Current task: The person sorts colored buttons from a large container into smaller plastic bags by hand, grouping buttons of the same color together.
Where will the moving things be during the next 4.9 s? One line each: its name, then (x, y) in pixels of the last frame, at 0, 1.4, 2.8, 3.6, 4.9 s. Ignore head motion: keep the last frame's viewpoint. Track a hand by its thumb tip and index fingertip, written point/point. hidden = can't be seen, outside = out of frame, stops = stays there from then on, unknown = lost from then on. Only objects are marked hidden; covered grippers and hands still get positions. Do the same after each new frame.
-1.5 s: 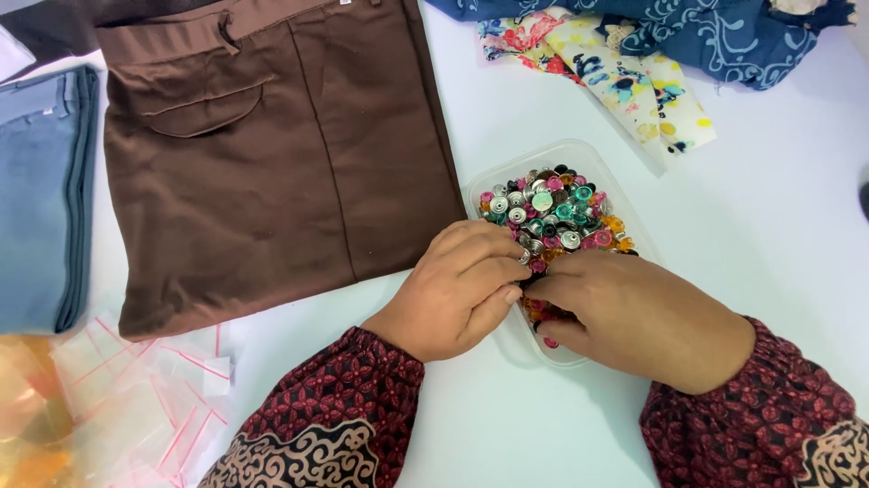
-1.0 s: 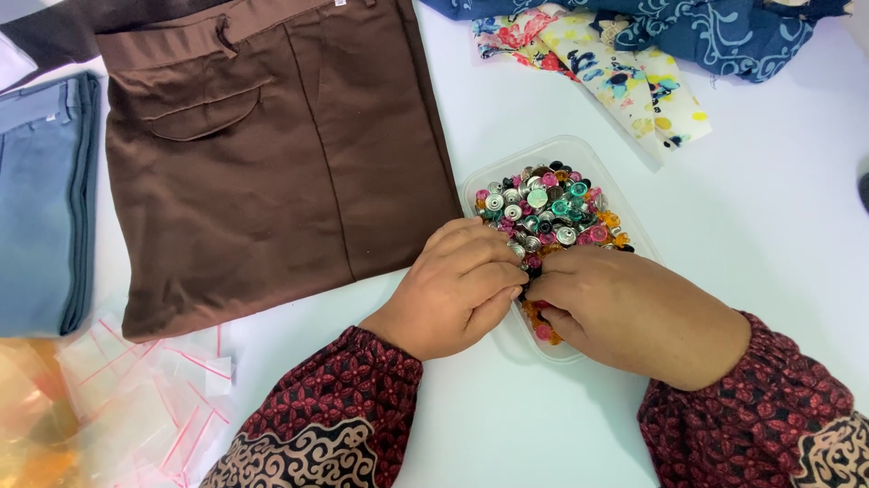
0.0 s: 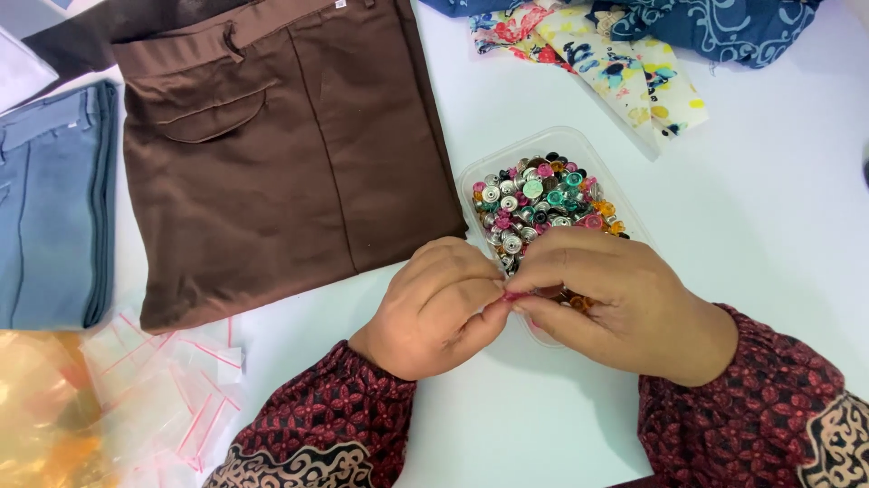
pink button: (511, 294) hidden hidden (389, 363) (389, 363)
left hand: (507, 298)/(500, 293) (536, 314)/(558, 311) (514, 303)/(530, 296) (351, 348)/(361, 345) (506, 344)/(517, 328)
right hand: (518, 305)/(508, 293) (570, 286)/(578, 313) (535, 338)/(581, 341) (419, 408)/(410, 411) (530, 338)/(553, 343)

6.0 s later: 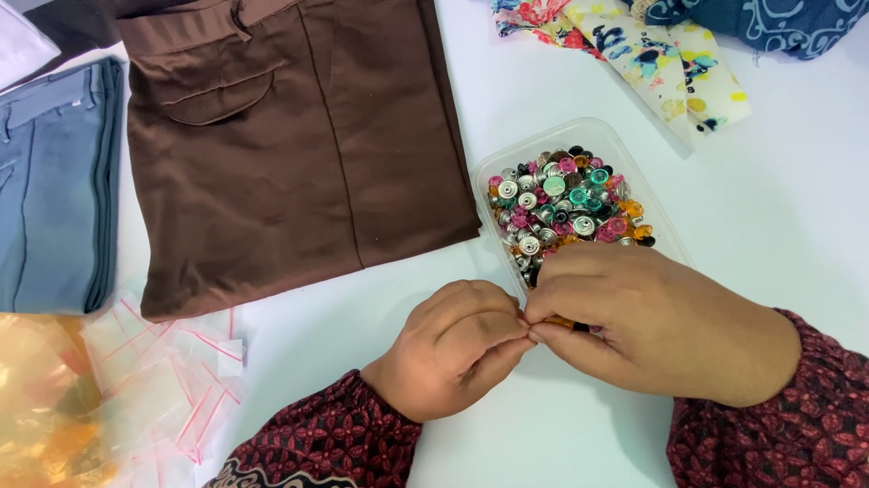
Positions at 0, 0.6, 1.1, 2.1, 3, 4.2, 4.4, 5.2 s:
pink button: hidden hidden hidden hidden hidden (430, 391) (383, 391) hidden
left hand: (532, 339)/(524, 329) (529, 340)/(527, 335) (530, 345)/(531, 338) (535, 350)/(537, 347) (539, 354)/(540, 348) (427, 395)/(419, 385) (383, 386)/(376, 385) (413, 364)/(413, 361)
right hand: (534, 326)/(545, 338) (622, 318)/(630, 338) (591, 321)/(615, 325) (591, 311)/(621, 321) (587, 324)/(612, 317) (465, 391)/(449, 377) (429, 394)/(414, 393) (493, 342)/(472, 323)

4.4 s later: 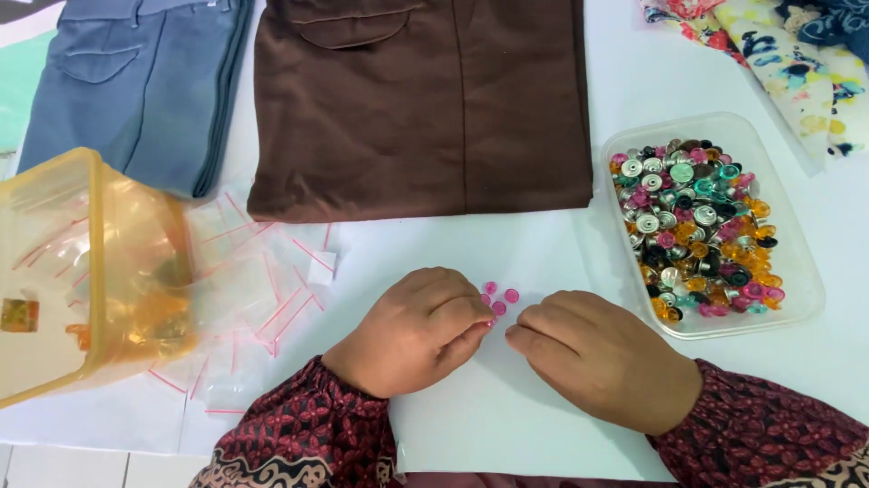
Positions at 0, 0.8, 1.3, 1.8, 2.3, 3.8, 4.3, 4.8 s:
left hand: (489, 320)/(484, 317) (530, 303)/(530, 301) (639, 316)/(643, 281) (632, 294)/(636, 280) (640, 278)/(652, 280) (631, 283)/(635, 292) stops
right hand: (522, 341)/(511, 336) (623, 296)/(608, 275) (751, 224)/(738, 202) (709, 238)/(712, 244) (652, 296)/(648, 286) (711, 236)/(721, 239) (715, 240)/(705, 235) (705, 247)/(716, 255)

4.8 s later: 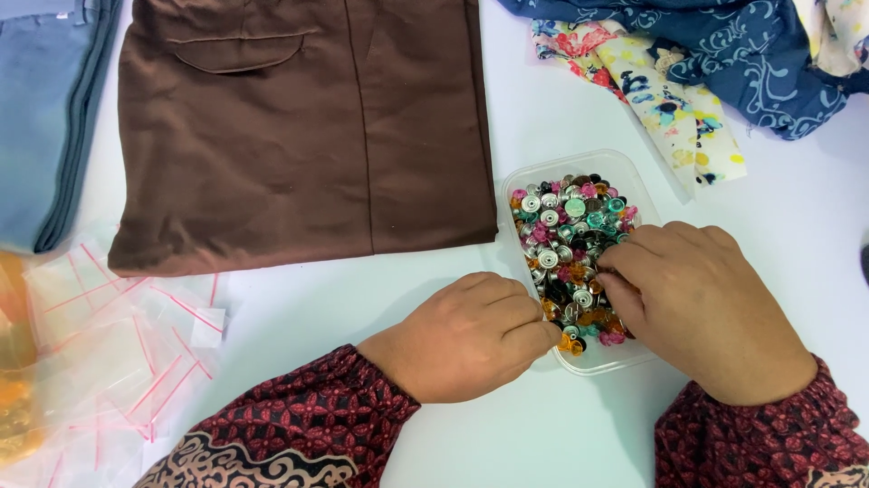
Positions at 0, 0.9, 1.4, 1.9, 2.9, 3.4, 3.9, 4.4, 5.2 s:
left hand: (536, 321)/(545, 333) (536, 324)/(546, 333) (544, 331)/(544, 336) (544, 334)/(552, 337) (555, 345)/(539, 346) (548, 343)/(553, 343) (539, 338)/(562, 339) (535, 338)/(562, 342) (545, 323)/(548, 325)
right hand: (606, 276)/(616, 283) (587, 287)/(583, 273) (583, 293)/(580, 277) (580, 298)/(580, 279) (578, 304)/(577, 283) (579, 305)/(576, 283) (579, 305)/(576, 282) (581, 304)/(578, 283) (587, 290)/(566, 278)

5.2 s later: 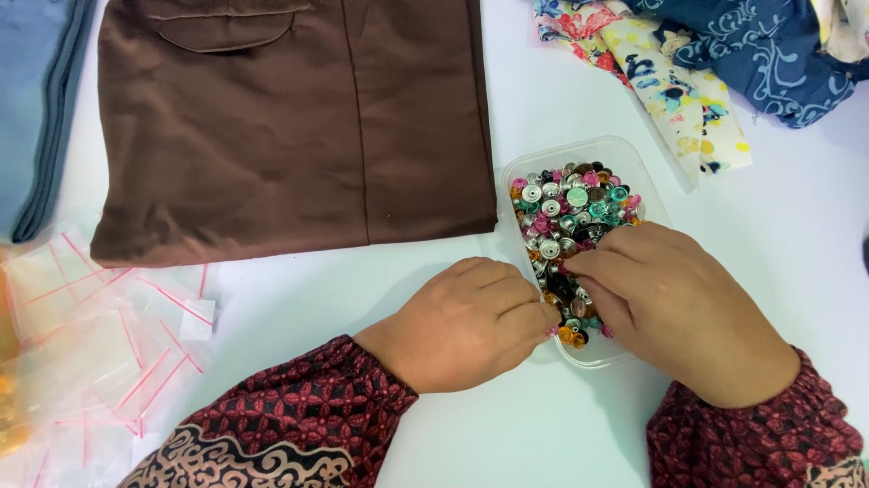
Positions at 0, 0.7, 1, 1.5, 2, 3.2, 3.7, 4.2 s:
pink button: (553, 331) (492, 315) (439, 343) hidden hidden hidden hidden hidden
pink button: hidden hidden (468, 378) (444, 360) hidden hidden hidden hidden
left hand: (544, 315)/(547, 317) (491, 314)/(491, 309) (438, 339)/(435, 334) (430, 338)/(428, 345) (487, 361)/(490, 344) (567, 356)/(571, 333) (568, 343)/(567, 331) (560, 328)/(557, 334)
right hand: (587, 281)/(566, 269) (571, 274)/(572, 274) (481, 405)/(467, 393) (460, 380)/(441, 372) (674, 253)/(652, 245) (614, 303)/(605, 298) (570, 351)/(573, 323) (628, 291)/(624, 281)

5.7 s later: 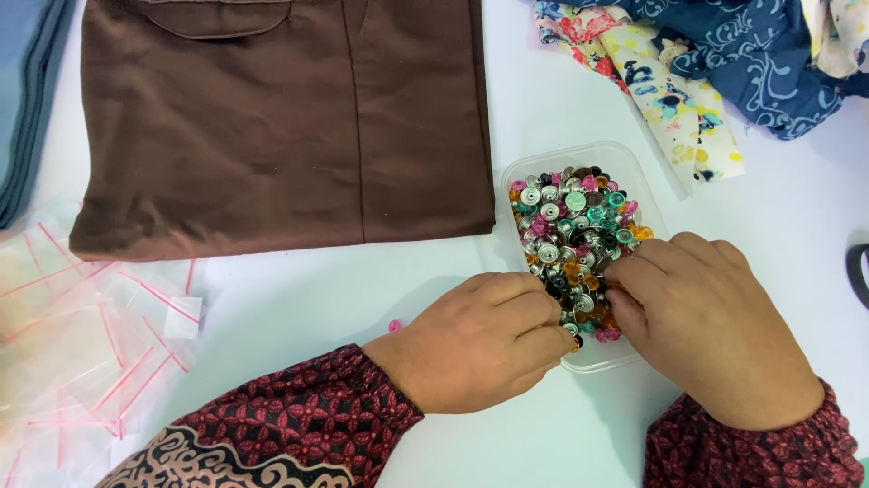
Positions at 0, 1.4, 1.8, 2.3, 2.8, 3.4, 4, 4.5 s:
right hand: (617, 293)/(624, 299) (618, 297)/(615, 283) (614, 290)/(625, 300) (619, 283)/(627, 287) (619, 287)/(622, 286) (607, 295)/(610, 290) (601, 304)/(596, 282) (596, 308)/(592, 286)

